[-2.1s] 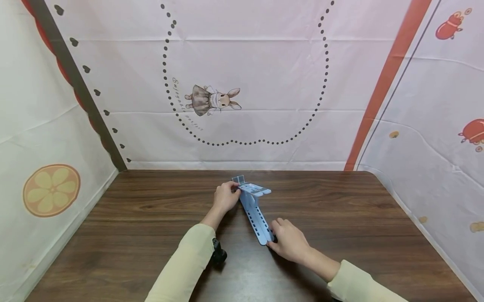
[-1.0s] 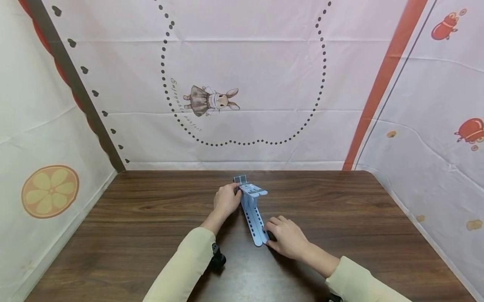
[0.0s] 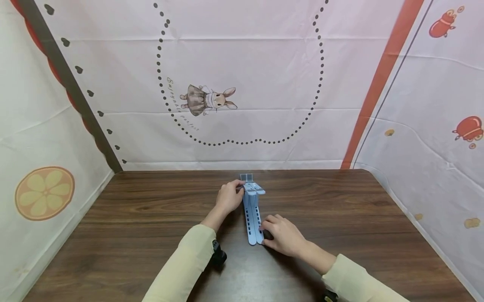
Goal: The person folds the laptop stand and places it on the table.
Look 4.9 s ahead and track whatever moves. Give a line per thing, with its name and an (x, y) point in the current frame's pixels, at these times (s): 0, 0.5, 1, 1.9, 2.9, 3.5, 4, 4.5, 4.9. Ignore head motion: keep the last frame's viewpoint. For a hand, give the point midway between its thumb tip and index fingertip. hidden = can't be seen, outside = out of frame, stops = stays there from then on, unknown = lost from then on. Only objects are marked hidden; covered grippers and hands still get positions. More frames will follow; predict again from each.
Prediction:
left hand: (241, 185) (241, 185) (240, 185) (237, 189) (241, 198) stops
right hand: (258, 238) (253, 239) (251, 239) (255, 222) (254, 202) (252, 201) stops

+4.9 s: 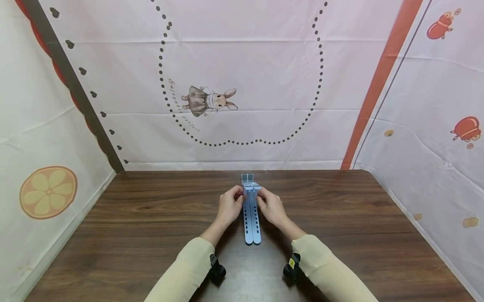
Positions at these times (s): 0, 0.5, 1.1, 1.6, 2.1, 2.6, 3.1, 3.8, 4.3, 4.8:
right hand: (254, 198) (253, 197) (254, 196) (254, 195) (254, 192) stops

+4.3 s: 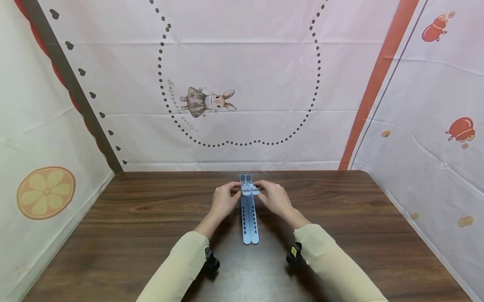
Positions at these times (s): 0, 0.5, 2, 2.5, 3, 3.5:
left hand: (239, 188) (239, 189) (240, 204) (239, 207) stops
right hand: (252, 188) (252, 191) (252, 204) (252, 207) stops

